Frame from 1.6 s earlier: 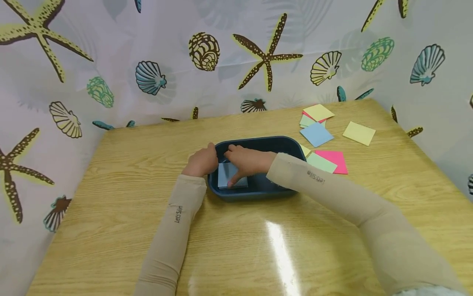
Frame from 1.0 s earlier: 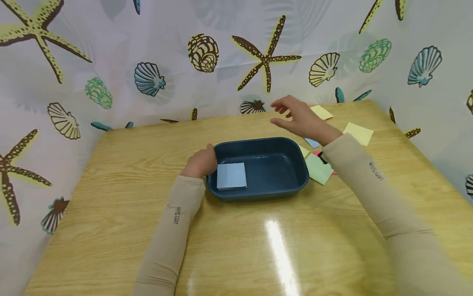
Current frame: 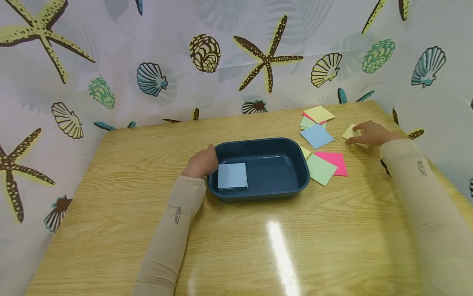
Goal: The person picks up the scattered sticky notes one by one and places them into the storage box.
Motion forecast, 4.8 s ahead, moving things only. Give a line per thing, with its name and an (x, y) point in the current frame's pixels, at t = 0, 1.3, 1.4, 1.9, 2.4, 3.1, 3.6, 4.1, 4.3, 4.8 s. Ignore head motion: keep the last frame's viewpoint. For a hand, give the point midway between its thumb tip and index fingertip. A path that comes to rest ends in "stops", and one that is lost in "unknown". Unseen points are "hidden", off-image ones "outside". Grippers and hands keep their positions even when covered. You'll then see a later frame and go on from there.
yellow sticky note pad: (355, 133) (354, 135) (353, 131) (326, 117) (284, 124) (240, 162) (229, 175) stops
right hand: (346, 137) (349, 133) (348, 133) (322, 121) (282, 127) (241, 163) (230, 174) stops

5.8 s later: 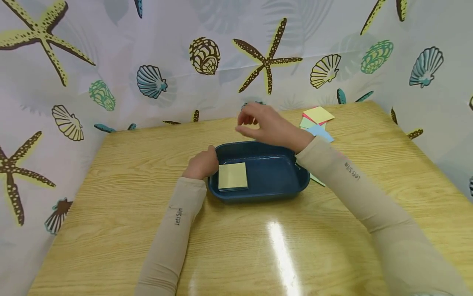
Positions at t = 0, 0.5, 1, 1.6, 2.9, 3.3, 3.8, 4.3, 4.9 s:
blue sticky note pad: (319, 134) (319, 134) (313, 135) (312, 135) (299, 118) (269, 122) (240, 152) (232, 169) (230, 174)
right hand: (240, 130) (291, 110) (308, 138) (308, 139) (298, 122) (270, 127) (244, 155) (235, 174) (234, 178)

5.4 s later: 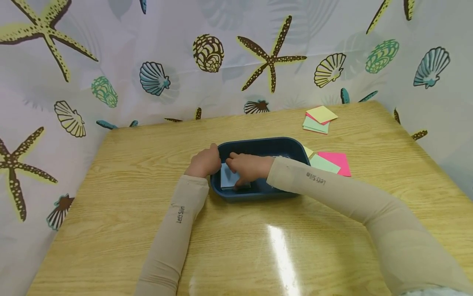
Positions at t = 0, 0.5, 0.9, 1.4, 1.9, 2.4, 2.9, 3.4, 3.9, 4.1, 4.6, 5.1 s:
green sticky note pad: (324, 164) (324, 164) (324, 164) (324, 164) (328, 171) (328, 169) (328, 159) (325, 156) (321, 135) (312, 125) (264, 145) (237, 168)
right hand: (235, 179) (237, 170) (286, 133) (325, 151) (317, 166) (317, 162) (321, 146) (319, 158) (320, 138) (309, 131) (263, 149) (238, 169)

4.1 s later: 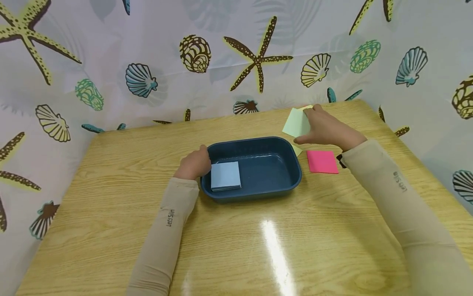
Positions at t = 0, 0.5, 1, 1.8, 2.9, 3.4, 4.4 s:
green sticky note pad: (296, 123) (251, 145) (226, 169) (223, 176) stops
right hand: (297, 130) (252, 148) (228, 170) (225, 176) (224, 176) (221, 162) (301, 113)

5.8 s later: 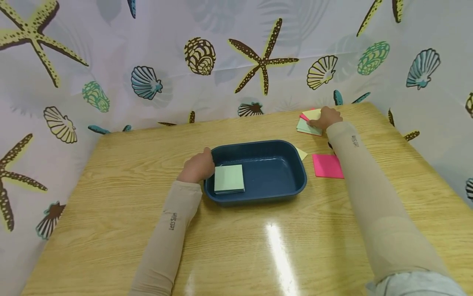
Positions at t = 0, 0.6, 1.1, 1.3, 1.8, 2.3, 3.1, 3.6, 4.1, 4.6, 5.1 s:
yellow sticky note pad: (313, 114) (318, 115) (308, 105) (290, 105) (257, 154) (255, 178) stops
right hand: (312, 123) (317, 118) (306, 109) (289, 109) (259, 153) (259, 174) (256, 176) (256, 175) (266, 137) (310, 115) (312, 121)

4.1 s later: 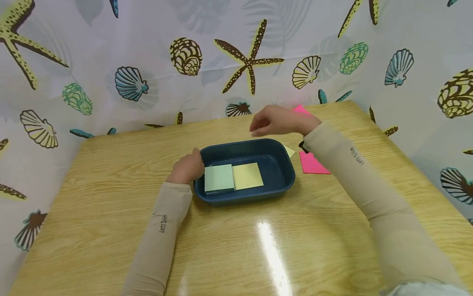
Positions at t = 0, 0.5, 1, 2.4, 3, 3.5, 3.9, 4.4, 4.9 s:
pink sticky note pad: (302, 110) (298, 115) (297, 113) (301, 110) (274, 121) (250, 164) (244, 174) stops
right hand: (254, 136) (296, 113) (299, 119) (301, 115) (276, 126) (254, 166) (249, 173) (247, 175) (243, 173)

